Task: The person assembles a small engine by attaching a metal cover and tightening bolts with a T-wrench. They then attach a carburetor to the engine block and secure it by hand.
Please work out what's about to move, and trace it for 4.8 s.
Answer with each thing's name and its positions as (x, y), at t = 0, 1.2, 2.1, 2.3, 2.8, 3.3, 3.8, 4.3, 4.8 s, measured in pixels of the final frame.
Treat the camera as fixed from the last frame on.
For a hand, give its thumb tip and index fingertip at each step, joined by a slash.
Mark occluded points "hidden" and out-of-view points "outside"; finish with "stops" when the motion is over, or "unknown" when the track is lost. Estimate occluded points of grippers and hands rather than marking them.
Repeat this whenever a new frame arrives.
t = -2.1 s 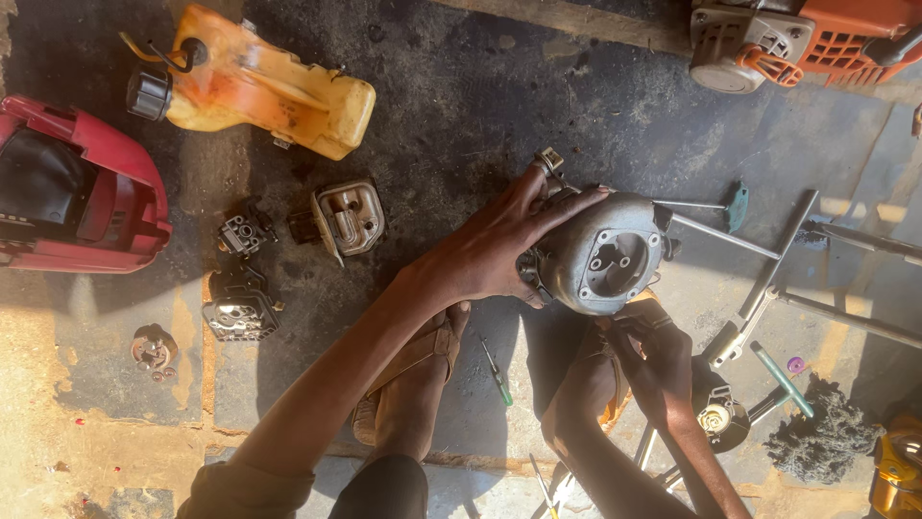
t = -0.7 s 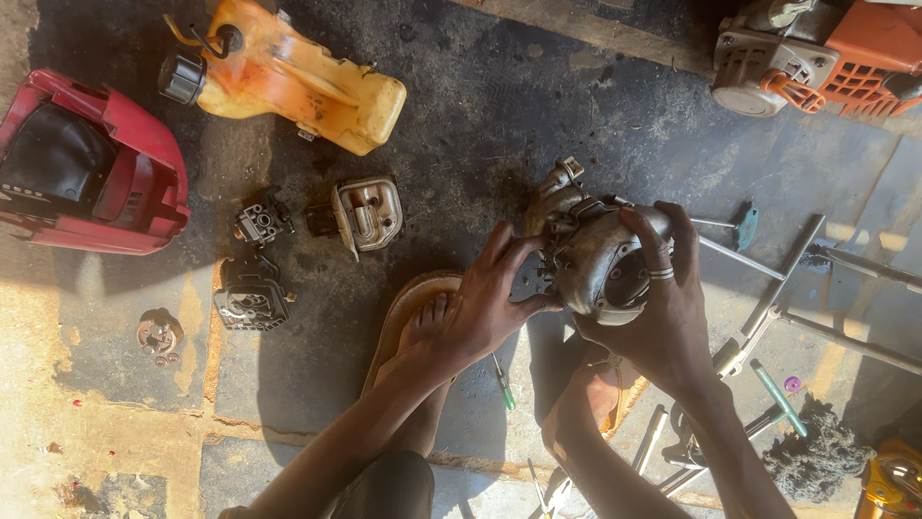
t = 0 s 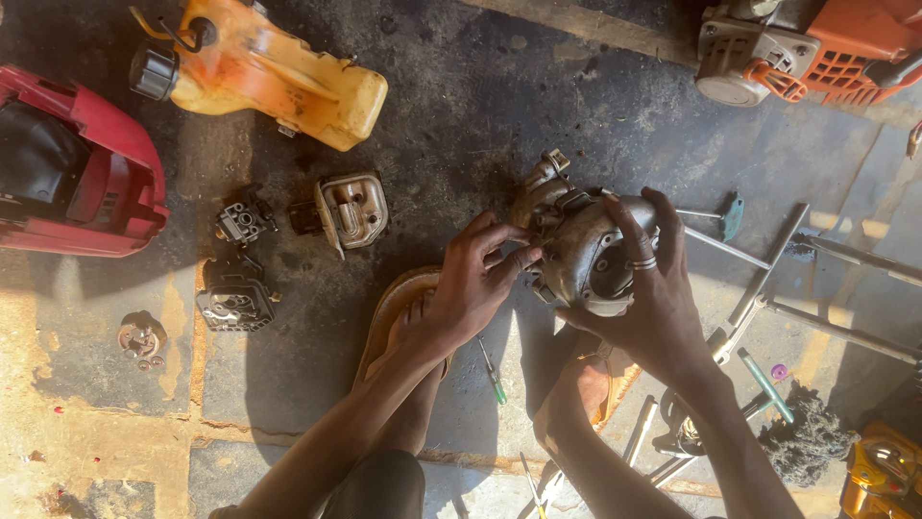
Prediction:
small engine block with grey metal cover: (591, 248) (583, 242) (578, 234) (578, 233) (581, 233) (582, 232) (580, 231) (581, 227) (593, 232)
left hand: (539, 253)/(536, 243) (525, 251)/(526, 237) (529, 233)/(529, 226) (532, 230)/(534, 223) (527, 229)/(534, 223) (527, 227)/(532, 224) (525, 226)/(533, 221) (529, 228)/(538, 222) (536, 224)/(532, 221)
right hand: (560, 318)/(608, 202) (591, 201)/(587, 176) (620, 176)/(607, 172) (616, 173)/(607, 171) (619, 185)/(607, 174) (586, 202)/(596, 182) (569, 196)/(594, 180) (580, 166)/(595, 162) (683, 172)/(676, 159)

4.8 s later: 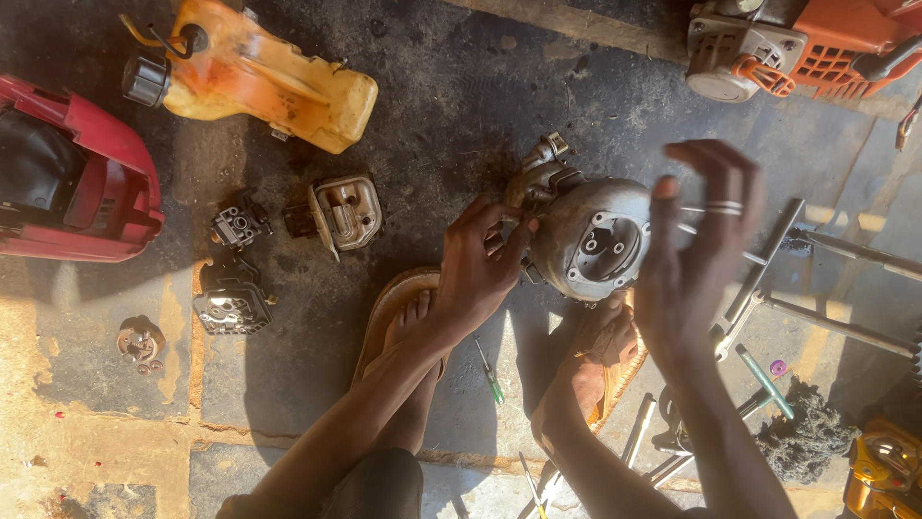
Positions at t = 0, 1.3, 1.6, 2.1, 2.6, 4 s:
right hand: (671, 174)/(665, 161) (580, 323)/(598, 297) (584, 312)/(595, 299) (574, 309)/(586, 308) (584, 309)/(595, 301) (594, 202)/(586, 165)

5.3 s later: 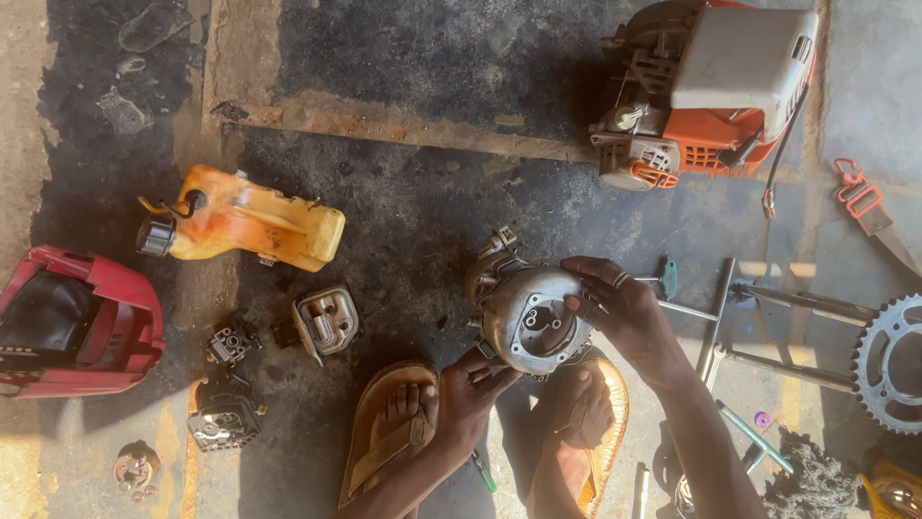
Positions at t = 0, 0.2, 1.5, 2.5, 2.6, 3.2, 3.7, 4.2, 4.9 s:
left hand: (520, 373)/(519, 362) (520, 371)/(518, 361) (498, 372)/(495, 356) (509, 383)/(504, 369) (509, 383)/(503, 370) (439, 379)/(447, 366) (419, 351)/(428, 339) (448, 328)/(449, 316) (477, 319)/(481, 305)
right hand: (566, 302)/(568, 263) (565, 301)/(565, 264) (604, 270)/(584, 254) (625, 286)/(613, 270) (630, 293)/(620, 275) (617, 373)/(621, 346) (593, 416)/(591, 390) (553, 386)/(556, 374) (563, 390)/(569, 376)

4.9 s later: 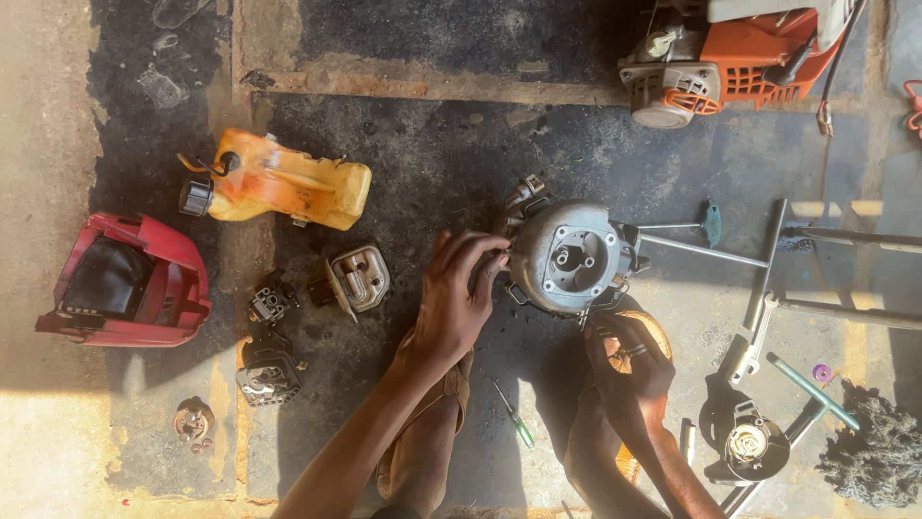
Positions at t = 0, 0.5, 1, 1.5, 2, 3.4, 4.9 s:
small engine block with grey metal cover: (568, 255) (568, 255) (568, 255) (568, 255) (568, 255) (572, 256) (596, 250)
T-wrench with teal plastic grip: (694, 225) (694, 225) (694, 225) (694, 225) (694, 225) (694, 225) (736, 211)
left hand: (497, 257)/(501, 243) (511, 239)/(512, 232) (498, 258)/(511, 236) (477, 240)/(481, 223) (551, 269)/(577, 223) (596, 193)/(594, 183) (607, 204)/(605, 193)
right hand: (591, 333)/(598, 319) (597, 339)/(602, 324) (595, 345)/(601, 326) (606, 341)/(611, 314) (554, 300)/(559, 272) (617, 217)/(616, 207) (743, 200)/(755, 189)

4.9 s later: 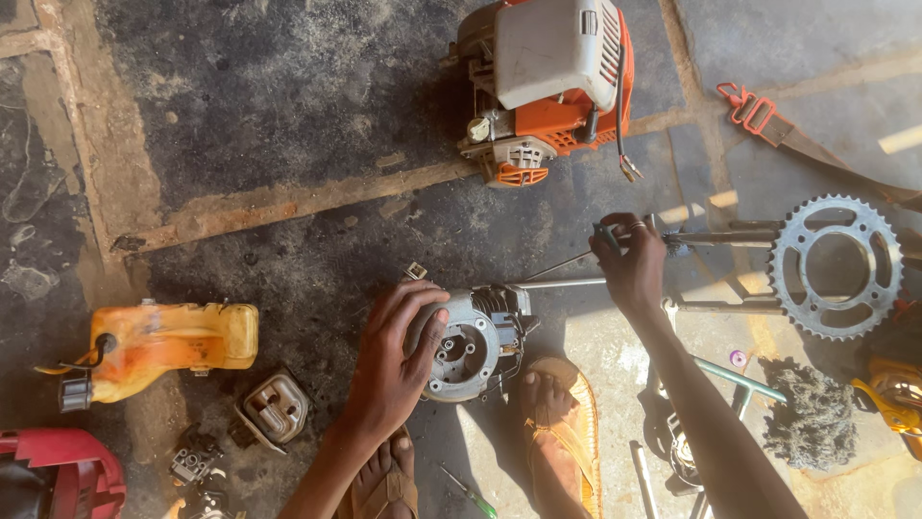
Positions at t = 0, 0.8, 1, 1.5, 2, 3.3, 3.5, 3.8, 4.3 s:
small engine block with grey metal cover: (461, 343) (476, 370) (475, 366) (475, 367) (470, 365) (463, 363) stops
T-wrench with teal plastic grip: (594, 249) (527, 290) (525, 289) (523, 298) (517, 325) (518, 337) (525, 326) (528, 311) (546, 313)
left hand: (441, 313)/(443, 297) (496, 313)/(503, 293) (497, 313)/(499, 294) (493, 313)/(495, 294) (480, 312)/(490, 312) (490, 324)/(500, 312) (491, 319)/(500, 307) stops
right hand: (595, 239)/(602, 227) (513, 299)/(516, 265) (513, 302)/(516, 267) (508, 315)/(509, 279) (525, 340)/(520, 294) (526, 346)/(535, 319) (530, 347)/(536, 324) (530, 334)/(539, 330) (550, 333)/(533, 301)

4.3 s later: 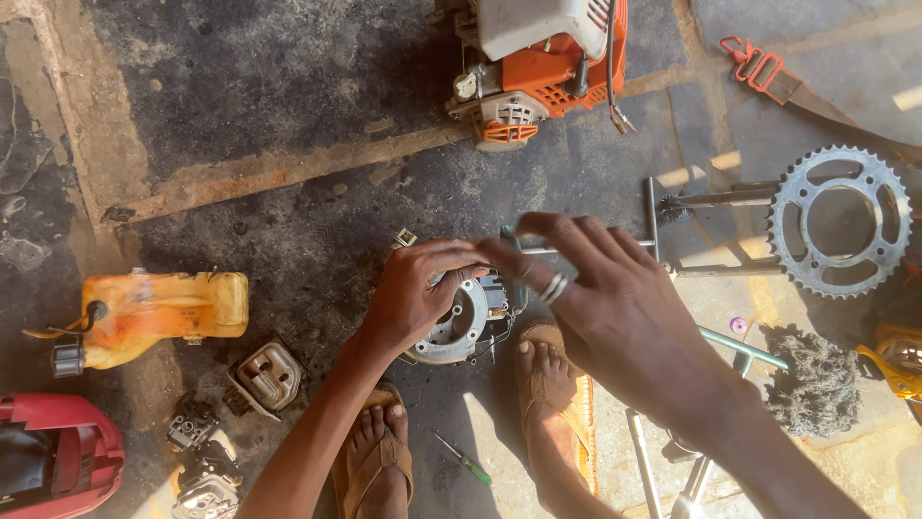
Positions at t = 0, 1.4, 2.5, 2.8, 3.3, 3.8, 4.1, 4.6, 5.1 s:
T-wrench with teal plastic grip: (516, 249) (508, 265) (514, 253) (510, 267) (518, 257) (503, 261) (508, 253) (502, 261) (502, 268)
right hand: (520, 269)/(503, 237) (518, 269)/(520, 245) (518, 272)/(524, 266) (517, 277)/(534, 251) (513, 275)/(531, 274) (524, 275)/(540, 274) (518, 275)/(533, 286) (525, 278)/(532, 264) (504, 301)/(514, 250)

